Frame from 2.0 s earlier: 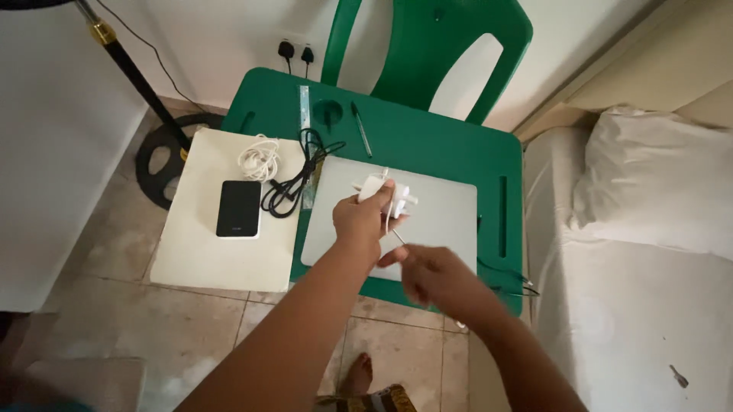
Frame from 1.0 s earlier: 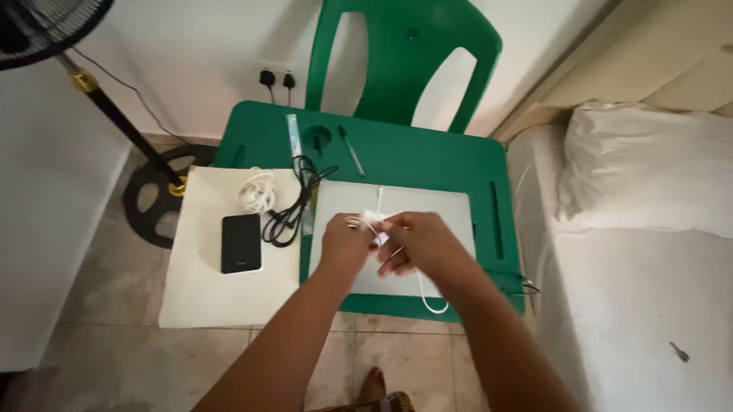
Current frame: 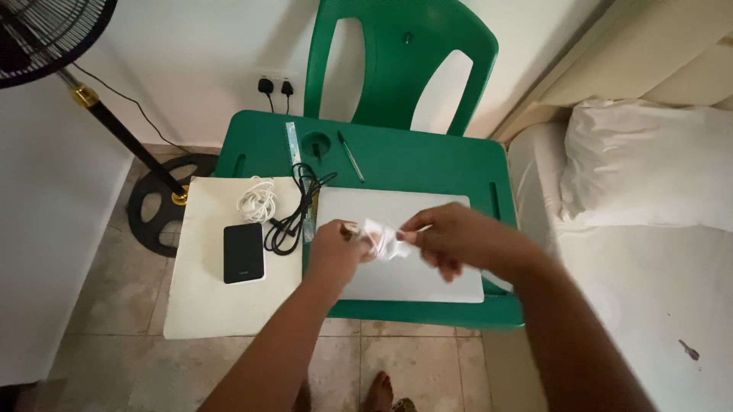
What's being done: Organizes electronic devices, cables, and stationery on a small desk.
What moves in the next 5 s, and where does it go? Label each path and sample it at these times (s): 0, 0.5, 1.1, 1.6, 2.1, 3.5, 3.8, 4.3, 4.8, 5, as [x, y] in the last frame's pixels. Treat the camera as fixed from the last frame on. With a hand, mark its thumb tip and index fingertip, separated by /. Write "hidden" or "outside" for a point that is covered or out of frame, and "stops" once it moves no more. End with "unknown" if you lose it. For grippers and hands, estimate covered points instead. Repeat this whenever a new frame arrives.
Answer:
white charger with cable: [383, 240] [394, 261] [382, 237] [403, 245] [400, 254] [387, 249] [382, 244] [385, 246] stops
left hand: [373, 242]/[365, 232] [376, 238]/[396, 254] [370, 228]/[373, 234] [383, 220]/[399, 238] [392, 232]/[397, 240] [383, 231]/[373, 228] [379, 224]/[379, 229] [387, 240]/[377, 231] [387, 240]/[390, 233] [387, 241]/[385, 232]
right hand: [403, 241]/[403, 251] [401, 284]/[422, 303] [397, 262]/[391, 266] [405, 268]/[412, 272] [459, 193]/[456, 198] [407, 256]/[406, 248] [400, 255]/[407, 254] [397, 244]/[409, 244] [403, 250]/[418, 234] [406, 254]/[409, 233]

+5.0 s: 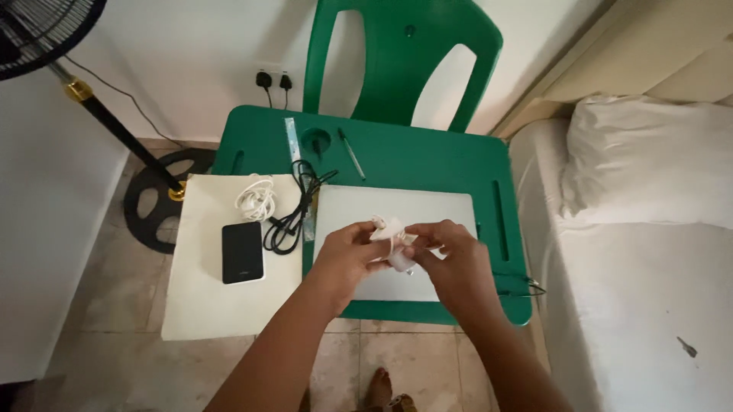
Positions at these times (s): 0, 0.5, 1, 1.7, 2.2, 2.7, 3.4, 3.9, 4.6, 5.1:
white charger with cable: [395, 244] [402, 255] [399, 260] [407, 281] [370, 254] [225, 238] [216, 238] [190, 228] [210, 225] [210, 225]
short black USB cable: [528, 280] [528, 280] [528, 280] [528, 280] [528, 280] [528, 280] [528, 280] [528, 280] [501, 268] [511, 280]
left hand: [393, 238]/[391, 229] [397, 254]/[390, 240] [401, 263]/[398, 244] [405, 283]/[406, 265] [353, 252]/[349, 237] [212, 228]/[211, 216] [199, 212]/[209, 229] [191, 242]/[156, 228] [434, 369]/[439, 360] [378, 313]/[379, 314]
right hand: [412, 252]/[416, 230] [417, 261]/[411, 233] [411, 262]/[415, 256] [397, 214]/[397, 211] [406, 228]/[405, 233] [358, 265]/[356, 275] [354, 271]/[354, 282] [389, 273]/[386, 284] [514, 272]/[504, 261] [512, 251]/[519, 254]

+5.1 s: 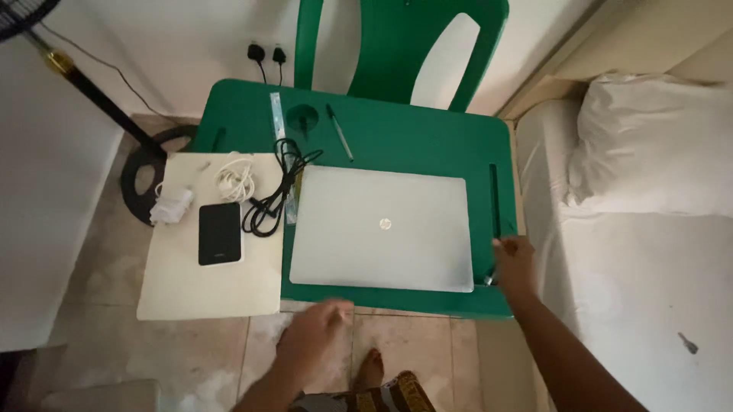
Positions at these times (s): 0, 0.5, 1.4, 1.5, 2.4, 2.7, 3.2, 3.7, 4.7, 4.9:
short black USB cable: [493, 275] [298, 229] [185, 241] [177, 243] [186, 240] stops
clear ballpoint pen with black cap: [340, 133] [340, 133] [340, 133] [340, 133] [354, 134] [442, 119] [517, 150] [502, 191] [535, 231] [539, 231]
left hand: [344, 309]/[348, 309] [262, 266]/[272, 251] [187, 265]/[198, 259] [194, 266]/[204, 259] [301, 284]/[303, 283] [351, 259]/[356, 243] [388, 302]/[377, 248] [381, 290]/[381, 251] [516, 200]/[493, 173] [500, 211]/[486, 175]
right hand: [495, 244]/[503, 247] [295, 231]/[301, 231] [232, 252]/[241, 246] [265, 245]/[271, 240] [363, 160]/[373, 162] [432, 144]/[431, 145] [503, 181]/[499, 189] [498, 230]/[504, 228] [517, 264]/[513, 270] [525, 263]/[515, 271]

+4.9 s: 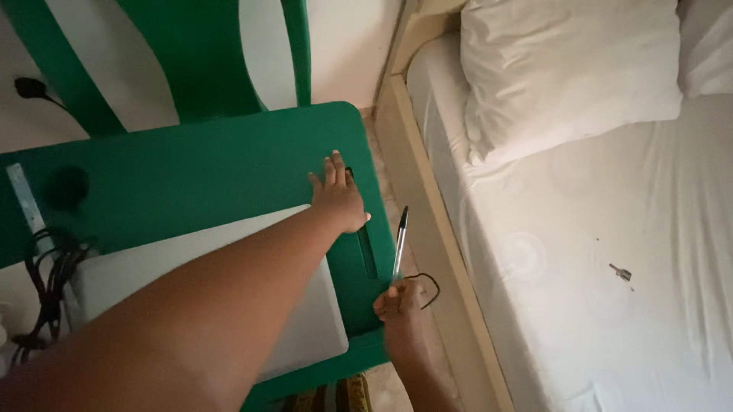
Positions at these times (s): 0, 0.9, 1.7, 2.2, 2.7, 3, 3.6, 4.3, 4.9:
clear ballpoint pen with black cap: [400, 245] [369, 222] [322, 240] [347, 225] [349, 217] [331, 237] stops
light blue patterned ruler: [48, 252] [48, 252] [48, 252] [48, 252] [48, 252] [48, 252] [48, 252] [27, 213] [217, 138]
small black stick-shaped item: [71, 197] [71, 197] [71, 197] [71, 197] [71, 197] [71, 197] hidden hidden [265, 61]
left hand: [367, 217]/[343, 173] [342, 403]/[329, 403] [328, 384]/[315, 397] outside/[281, 411] [166, 390]/[185, 382] [108, 405]/[126, 407] outside outside outside
right hand: [400, 284]/[392, 294] [374, 264]/[373, 272] [359, 276]/[366, 271] [371, 257]/[377, 257] [356, 252]/[374, 253] [217, 221]/[242, 232] [61, 196]/[97, 190] [51, 158]/[67, 166] [264, 50]/[262, 64]

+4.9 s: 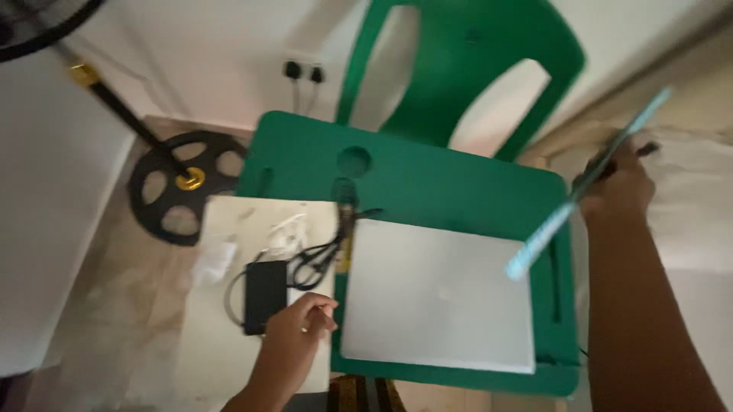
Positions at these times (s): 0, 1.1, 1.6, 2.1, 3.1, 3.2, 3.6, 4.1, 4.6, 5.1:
light blue patterned ruler: [589, 183] [595, 335] [577, 318] [585, 296] [554, 276] stops
long bundled black cable: [333, 243] [333, 243] [333, 243] [333, 243] [333, 243] [333, 243] [333, 243] [333, 243] [343, 249] [359, 242]
small black stick-shaped item: [645, 150] [604, 276] [671, 256] [598, 304] [575, 308] [572, 308] [563, 310] stops
left hand: [326, 313]/[332, 308] [588, 397]/[571, 364] [576, 372]/[562, 358] [552, 396]/[536, 396] [401, 328]/[366, 288] [414, 332]/[381, 274] [408, 314]/[357, 274] [391, 298]/[363, 274] [227, 326]/[205, 305] [263, 314]/[241, 287]
right hand: [628, 140]/[611, 145] [607, 267]/[588, 277] [650, 243]/[641, 263] [585, 292]/[571, 300] [536, 263]/[542, 264] [519, 249]/[521, 251] [419, 254]/[426, 226] [425, 262]/[437, 237] [343, 240]/[366, 244] [360, 244]/[378, 231]

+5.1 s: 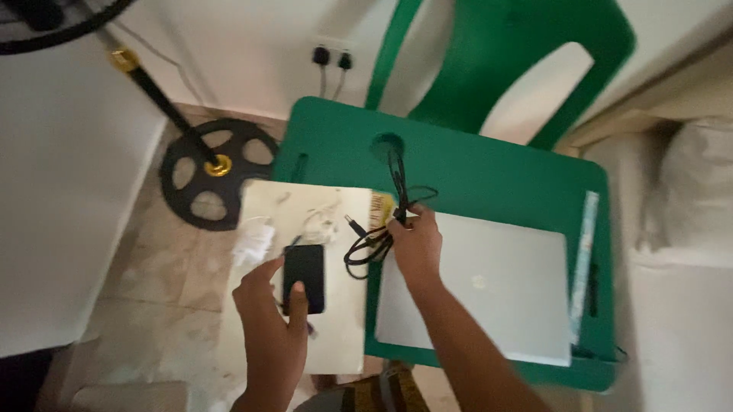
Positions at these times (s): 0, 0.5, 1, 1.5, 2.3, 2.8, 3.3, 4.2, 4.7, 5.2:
light blue patterned ruler: [583, 267] [583, 267] [583, 267] [583, 267] [594, 265] [602, 264] [594, 261] stops
long bundled black cable: [389, 223] [469, 271] [521, 294] [536, 317] [537, 326] [525, 322] [523, 321] [504, 319] stops
small black stick-shaped item: [593, 303] [593, 303] [593, 303] [593, 303] [593, 303] [596, 298] [599, 292] [593, 269] [594, 235] [585, 232]
left hand: [300, 287]/[279, 261] [483, 270]/[472, 297] [522, 306]/[520, 333] [536, 333]/[536, 352] [538, 341]/[536, 361] [525, 338]/[525, 361] [525, 335]/[525, 358] [507, 336]/[510, 355] [511, 331]/[512, 354] [512, 332]/[514, 348]
right hand: [390, 225]/[408, 213] [471, 309]/[473, 287] [607, 293]/[602, 290] [602, 290]/[600, 294] [582, 303]/[592, 308] [599, 299]/[603, 298] [595, 296]/[606, 283] [604, 278]/[604, 277] [603, 244]/[603, 242] [585, 303]/[594, 304]

